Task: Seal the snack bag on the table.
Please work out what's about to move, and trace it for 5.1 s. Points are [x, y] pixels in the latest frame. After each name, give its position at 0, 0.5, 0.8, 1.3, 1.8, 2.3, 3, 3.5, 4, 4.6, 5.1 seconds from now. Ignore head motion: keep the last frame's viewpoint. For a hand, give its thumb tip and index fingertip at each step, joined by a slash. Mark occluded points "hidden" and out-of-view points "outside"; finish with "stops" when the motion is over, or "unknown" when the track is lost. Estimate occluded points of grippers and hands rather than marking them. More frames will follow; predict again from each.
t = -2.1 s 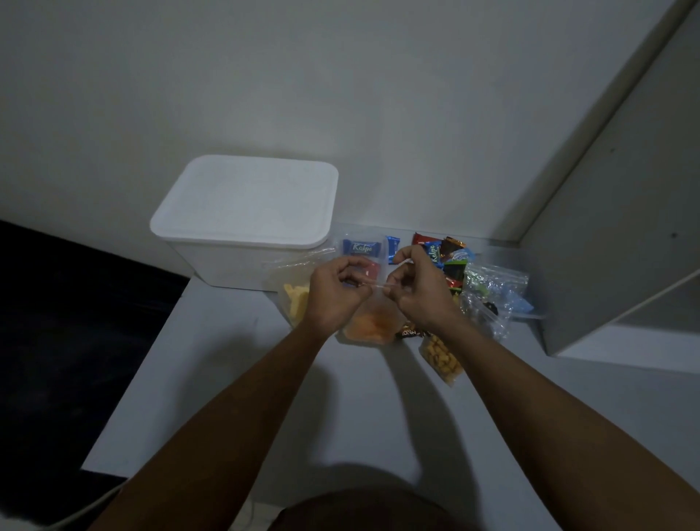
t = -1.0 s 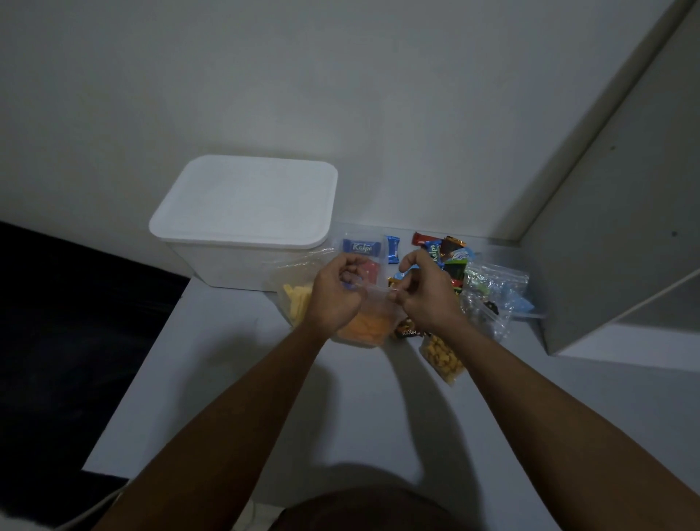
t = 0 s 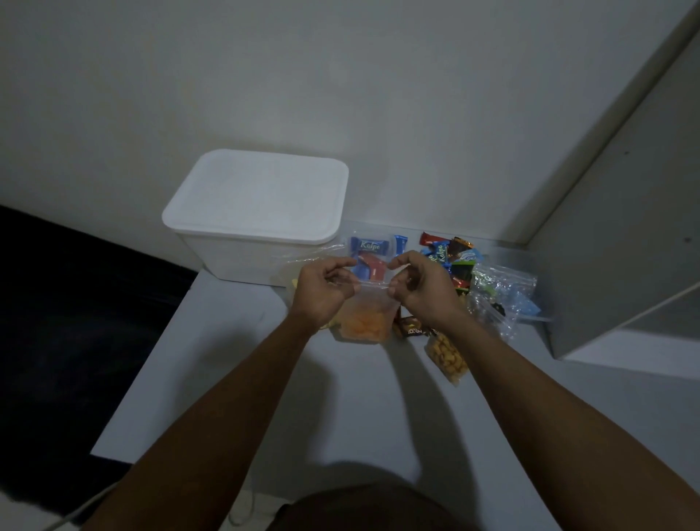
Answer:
zip bag of orange snacks: [366, 313] [368, 316] [372, 308] [369, 319] [363, 323] [332, 313] [327, 319] [310, 310] stops
zip bag of golden nuts: [447, 354] [447, 354] [447, 354] [447, 354] [447, 354] [447, 354] [447, 354] [447, 354] [474, 345] [466, 332] [421, 314]
left hand: [354, 290]/[353, 265] [361, 294]/[356, 274] [362, 283]/[357, 300] [359, 298]/[363, 299] [341, 301]/[341, 300] [313, 309]/[311, 309] [306, 304]/[290, 286] [395, 304]/[393, 293] [481, 324]/[480, 309] [432, 308]/[439, 298] [388, 300]/[393, 291]
right hand: [392, 290]/[388, 271] [388, 291]/[391, 275] [386, 292]/[390, 277] [374, 303]/[384, 281] [376, 295]/[370, 271] [353, 285]/[354, 278] [354, 279]/[351, 279] [434, 284]/[433, 283] [505, 333]/[507, 319] [485, 333]/[481, 321] [443, 307]/[438, 294]

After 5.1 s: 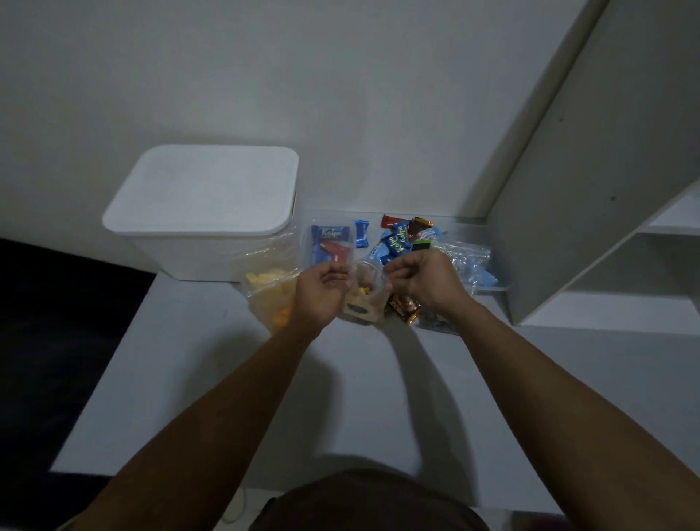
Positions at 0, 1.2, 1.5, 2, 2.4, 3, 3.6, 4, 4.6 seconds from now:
zip bag of golden nuts: [365, 294] [358, 270] [359, 272] [361, 268] [357, 267] [365, 271] [368, 274] [361, 285] [356, 279]
left hand: [341, 284]/[346, 275] [343, 248]/[343, 230] [341, 241]/[340, 221] [348, 239]/[336, 215] [360, 244]/[347, 218] [357, 250]/[350, 230] [365, 249]/[353, 220] [362, 251]/[353, 227] [347, 248]/[336, 235]
right hand: [394, 286]/[389, 273] [390, 248]/[390, 233] [390, 244]/[391, 235] [384, 241]/[386, 229] [375, 246]/[382, 224] [376, 247]/[382, 224] [377, 250]/[386, 226] [375, 251]/[377, 222] [383, 258]/[391, 218]

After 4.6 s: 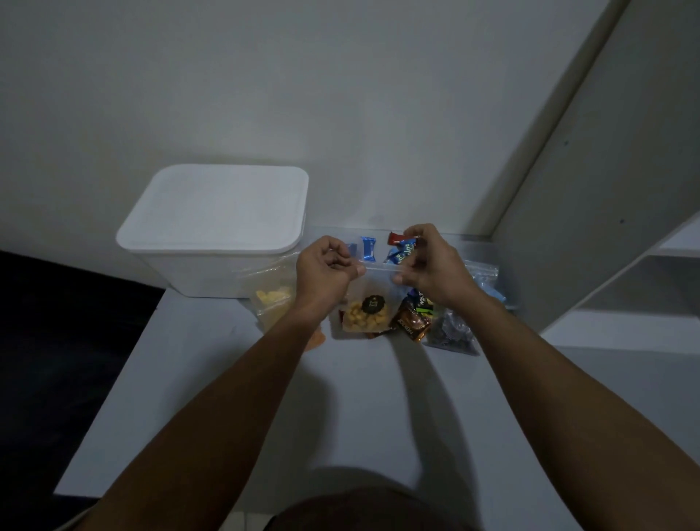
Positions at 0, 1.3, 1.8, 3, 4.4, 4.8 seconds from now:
zip bag of golden nuts: [371, 300] [307, 343] [302, 340] [320, 346] stops
zip bag of dark snacks: [453, 326] [453, 326] [453, 326] [480, 293] [394, 287] [379, 288]
left hand: [360, 268]/[350, 256] [278, 333]/[282, 325] [283, 320]/[275, 311] [457, 307]/[450, 277] [364, 262]/[363, 254] [356, 258]/[357, 254]
right hand: [396, 278]/[403, 240] [338, 303]/[332, 283] [322, 298]/[319, 296] [479, 297]/[481, 278] [427, 260]/[424, 261] [415, 260]/[414, 261]

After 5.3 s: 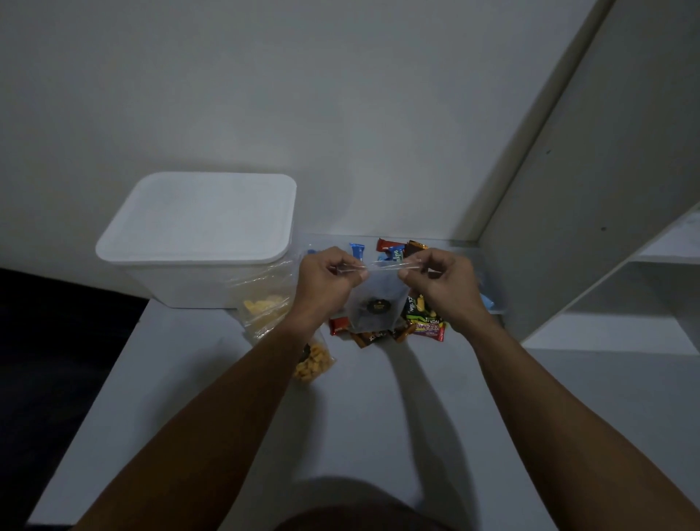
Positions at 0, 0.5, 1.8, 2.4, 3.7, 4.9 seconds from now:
zip bag of dark snacks: [376, 301] [371, 311] [369, 314] [369, 303] [346, 310] [311, 376]
left hand: [364, 269]/[362, 263] [368, 274]/[367, 268] [365, 278]/[365, 270] [362, 269]/[363, 265] [310, 291]/[306, 282] [264, 350]/[267, 349]
right hand: [402, 271]/[404, 269] [396, 278]/[396, 273] [384, 281]/[381, 270] [396, 279]/[393, 277] [384, 272]/[375, 269] [337, 318]/[332, 321]

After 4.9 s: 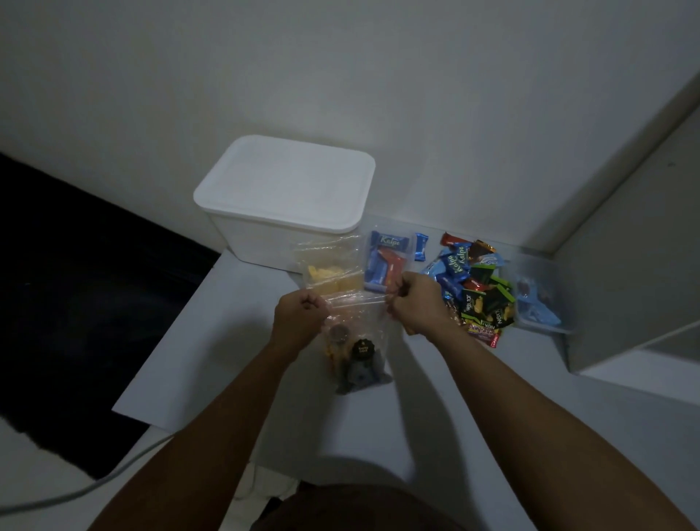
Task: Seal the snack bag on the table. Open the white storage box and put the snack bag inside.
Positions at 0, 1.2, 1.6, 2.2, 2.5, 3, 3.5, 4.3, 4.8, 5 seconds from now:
white storage box lid: [289, 182] [285, 178] [282, 178] [280, 174] [280, 171] [281, 170] [275, 159] [278, 171] [268, 144] [264, 127]
left hand: [321, 313]/[325, 312] [211, 190]/[203, 195] [203, 194]/[197, 197] [226, 194]/[209, 197] [230, 196]/[223, 192] [225, 187]/[221, 187] [215, 167]/[212, 177] [212, 191]/[210, 189] [192, 152]/[196, 155] [190, 133]/[192, 139]
right hand: [395, 297]/[391, 298] [354, 210]/[363, 217] [349, 209]/[361, 209] [339, 211]/[352, 205] [337, 210]/[347, 205] [341, 200]/[348, 195] [343, 182]/[352, 178] [344, 199]/[349, 203] [343, 170]/[348, 168] [346, 164]/[347, 165]

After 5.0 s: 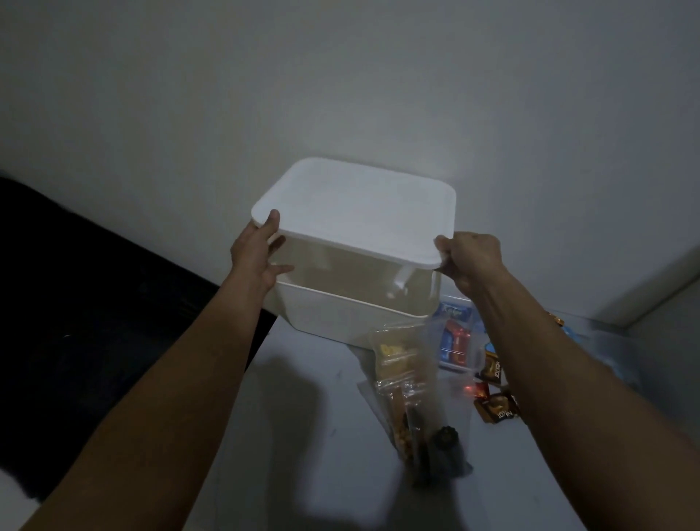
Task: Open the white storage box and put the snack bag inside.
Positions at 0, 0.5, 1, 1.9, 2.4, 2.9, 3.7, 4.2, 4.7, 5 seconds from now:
zip bag of golden nuts: [404, 430] [404, 430] [404, 430] [404, 430] [404, 430] [404, 430] [404, 430] [405, 425] [418, 285] [383, 260]
zip bag of dark snacks: [441, 432] [441, 432] [441, 432] [441, 432] [441, 432] [441, 432] [441, 432] [463, 416] [476, 281] [421, 257]
white storage box lid: [359, 210] [317, 264] [249, 364] [284, 422] [296, 427] stops
left hand: [280, 212]/[278, 215] [222, 260]/[219, 259] [151, 351]/[149, 357] [234, 429]/[207, 403] [321, 381]/[316, 381] [435, 350]/[437, 348] [417, 365]/[415, 368] [414, 408]/[408, 401] [413, 247]/[409, 257] [390, 226]/[390, 236]
right hand: [435, 245]/[438, 246] [399, 291]/[407, 281] [333, 386]/[347, 381] [358, 443]/[367, 434] [376, 392]/[380, 388] [488, 357]/[486, 356] [478, 390]/[464, 371] [504, 398]/[493, 390] [508, 236]/[501, 213] [451, 220]/[442, 210]

